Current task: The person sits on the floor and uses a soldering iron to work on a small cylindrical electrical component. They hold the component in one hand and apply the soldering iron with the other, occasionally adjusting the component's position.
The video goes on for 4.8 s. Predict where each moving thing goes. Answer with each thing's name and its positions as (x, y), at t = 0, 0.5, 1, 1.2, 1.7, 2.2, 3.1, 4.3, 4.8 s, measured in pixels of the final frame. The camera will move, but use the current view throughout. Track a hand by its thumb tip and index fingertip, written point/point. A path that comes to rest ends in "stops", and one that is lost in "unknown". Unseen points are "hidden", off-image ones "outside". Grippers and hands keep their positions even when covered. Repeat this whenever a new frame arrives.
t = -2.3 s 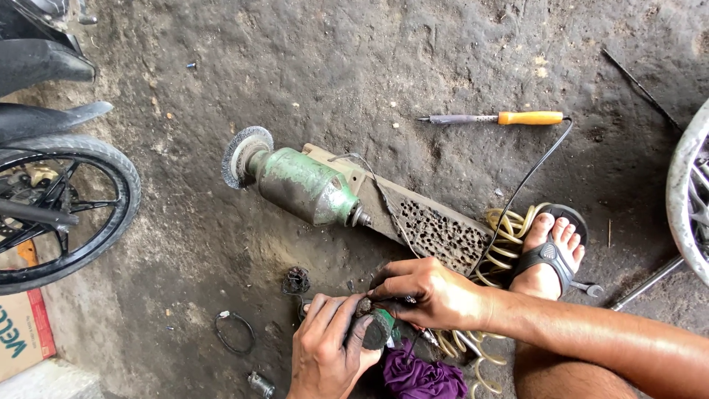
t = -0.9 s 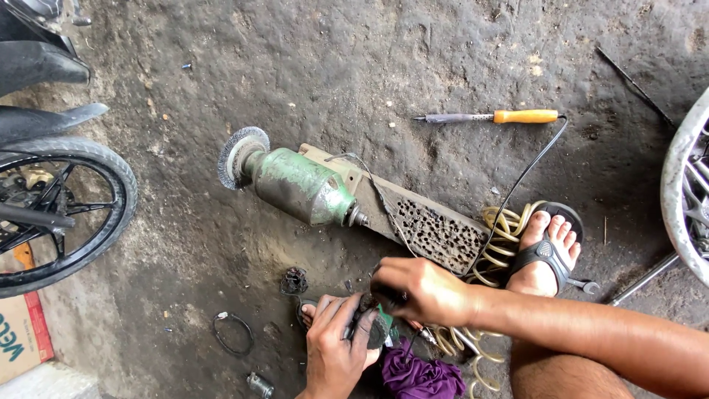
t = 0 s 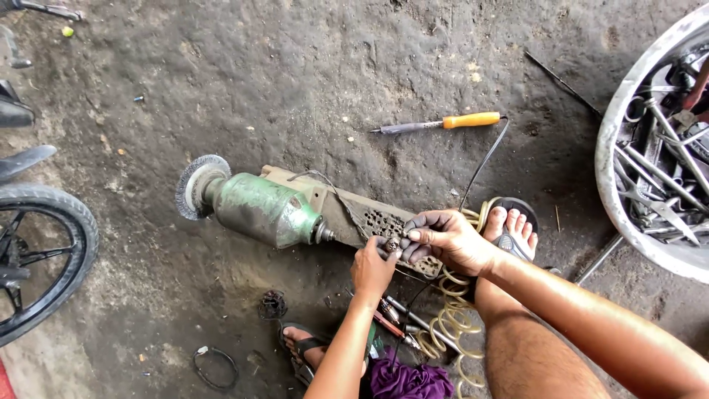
small dark cylindrical electrical component: (387, 247) (359, 268) (358, 275) (364, 274) (375, 273) (376, 272) (346, 293) (336, 314) (325, 321)
left hand: (395, 255)/(383, 244) (368, 260)/(372, 254) (309, 256)/(338, 238) (320, 248)/(342, 235) (333, 244)/(348, 241) (337, 243)/(344, 237) (312, 260)/(312, 244) (290, 284)/(309, 287) (347, 345)/(315, 302)
right hand: (416, 234)/(407, 233) (407, 234)/(398, 233) (390, 270)/(381, 267) (393, 273)/(388, 262) (393, 283)/(383, 265) (393, 283)/(382, 263) (376, 275)/(362, 273) (354, 338)/(326, 287) (349, 337)/(327, 293)

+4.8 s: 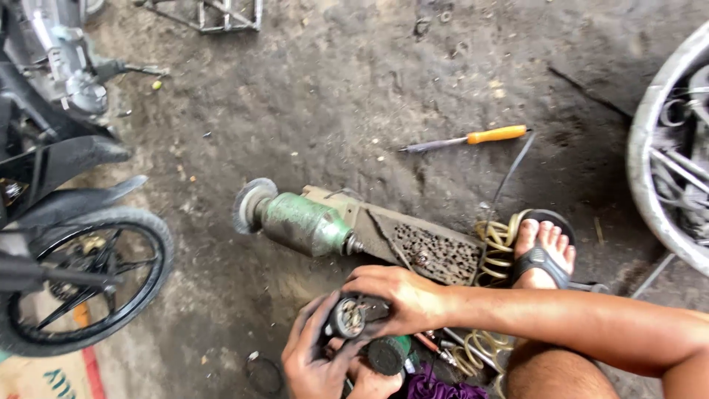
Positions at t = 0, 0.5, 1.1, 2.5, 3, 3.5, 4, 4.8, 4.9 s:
soldering iron with orange handle: (465, 140) (465, 140) (474, 138) (415, 289) stops
small dark cylindrical electrical component: (346, 317) (340, 340) (352, 346) (340, 345) stops
left hand: (366, 341)/(337, 300) (356, 360)/(332, 322) (378, 373)/(345, 327) (367, 367)/(334, 327) (370, 366)/(335, 327) (370, 366)/(334, 326) (370, 360)/(334, 326) stops
right hand: (367, 332)/(346, 291) (480, 143)/(478, 151) (504, 124)/(499, 132) (487, 274)/(482, 270) (485, 275)/(479, 269) (477, 275)/(473, 269) (469, 283)/(465, 272) (466, 289)/(470, 274) (465, 292)/(467, 278)

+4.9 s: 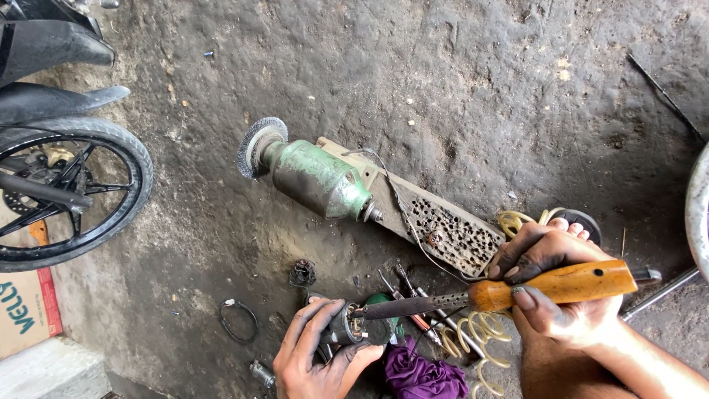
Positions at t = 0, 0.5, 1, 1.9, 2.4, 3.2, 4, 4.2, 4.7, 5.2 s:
soldering iron with orange handle: (486, 295) (486, 290) (509, 293) (503, 301) (507, 308) (493, 318) stops
small dark cylindrical electrical component: (345, 325) (340, 318) (349, 273) (352, 284) (343, 295) (338, 298) stops
left hand: (377, 348)/(341, 308) (360, 336)/(339, 297) (345, 276)/(347, 261) (366, 302)/(354, 268) (360, 316)/(341, 276) (357, 319)/(340, 278) stops
right hand: (517, 299)/(519, 283) (509, 293)/(517, 275) (544, 298)/(547, 283) (544, 309)/(547, 295) (552, 321)/(554, 304) (524, 332)/(534, 325) (518, 320)/(541, 321) (512, 323)/(540, 322) (513, 322)/(538, 321) (530, 327)/(541, 324)

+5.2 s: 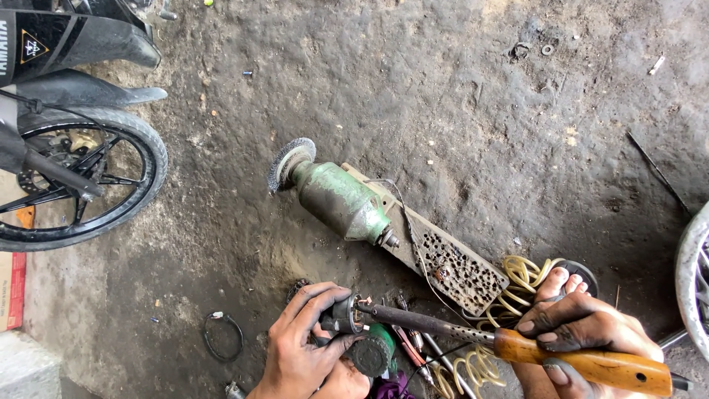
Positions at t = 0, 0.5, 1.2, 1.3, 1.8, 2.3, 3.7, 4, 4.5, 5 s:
soldering iron with orange handle: (508, 345) (505, 343) (498, 339) (499, 340) (495, 344) (494, 344) (496, 344) (494, 346) (495, 349) (517, 343)
small dark cylindrical electrical component: (342, 315) (341, 315) (340, 318) (340, 319) (344, 325) (343, 328) (344, 338) stops
left hand: (358, 339)/(345, 295) (358, 338)/(344, 294) (351, 345)/(341, 297) (351, 345)/(341, 298) (352, 349)/(343, 303) (354, 351)/(342, 305) (362, 361)/(344, 317) stops
right hand: (542, 354)/(553, 352) (525, 345)/(552, 341) (531, 358)/(535, 333) (529, 356)/(536, 332) (523, 359)/(528, 336) (526, 365)/(529, 338) (535, 372)/(521, 336) (530, 372)/(521, 339) (523, 365)/(523, 337) (553, 360)/(551, 341)

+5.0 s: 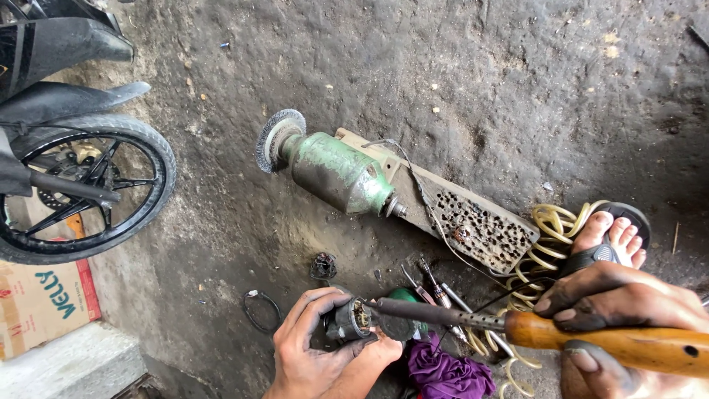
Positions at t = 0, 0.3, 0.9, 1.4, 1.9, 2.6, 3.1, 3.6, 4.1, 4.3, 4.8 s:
soldering iron with orange handle: (526, 329) (522, 330) (517, 329) (515, 325) (508, 315) (508, 308) (508, 309) (505, 313) (506, 309) stops
left hand: (372, 343)/(345, 301) (382, 342)/(349, 301) (380, 345)/(350, 303) (387, 343)/(351, 303) (368, 339)/(346, 298) (359, 338)/(342, 295) stops
right hand: (569, 351)/(569, 327) (563, 357)/(565, 325) (560, 355)/(555, 324) (565, 353)/(555, 318) (547, 336)/(544, 308) (533, 326)/(536, 300) (536, 333)/(530, 306) (530, 333)/(532, 313) (528, 326)/(536, 307) stops

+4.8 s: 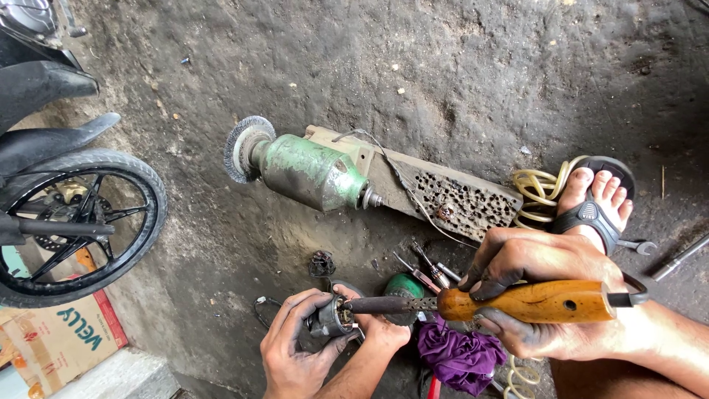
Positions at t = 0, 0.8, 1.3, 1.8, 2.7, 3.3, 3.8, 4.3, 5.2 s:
soldering iron with orange handle: (465, 305) (462, 303) (457, 303) (457, 307) (457, 310) (457, 311) (458, 311) (458, 311) (483, 320)
small dark cylindrical electrical component: (332, 318) (331, 317) (332, 319) (334, 322) (334, 324) (334, 324) (334, 324) (334, 325) (350, 341)
left hand: (349, 339)/(327, 301) (350, 341)/(327, 301) (354, 344)/(328, 302) (353, 346)/(330, 306) (351, 348)/(332, 311) (356, 348)/(332, 307) (354, 348)/(333, 307) (355, 349)/(332, 308) (371, 356)/(336, 331)
right hand: (489, 321)/(493, 300) (481, 317)/(488, 298) (481, 318)/(482, 303) (485, 326)/(480, 307) (488, 328)/(482, 314) (486, 329)/(480, 315) (486, 330)/(482, 319) (485, 331)/(481, 319) (512, 343)/(507, 322)

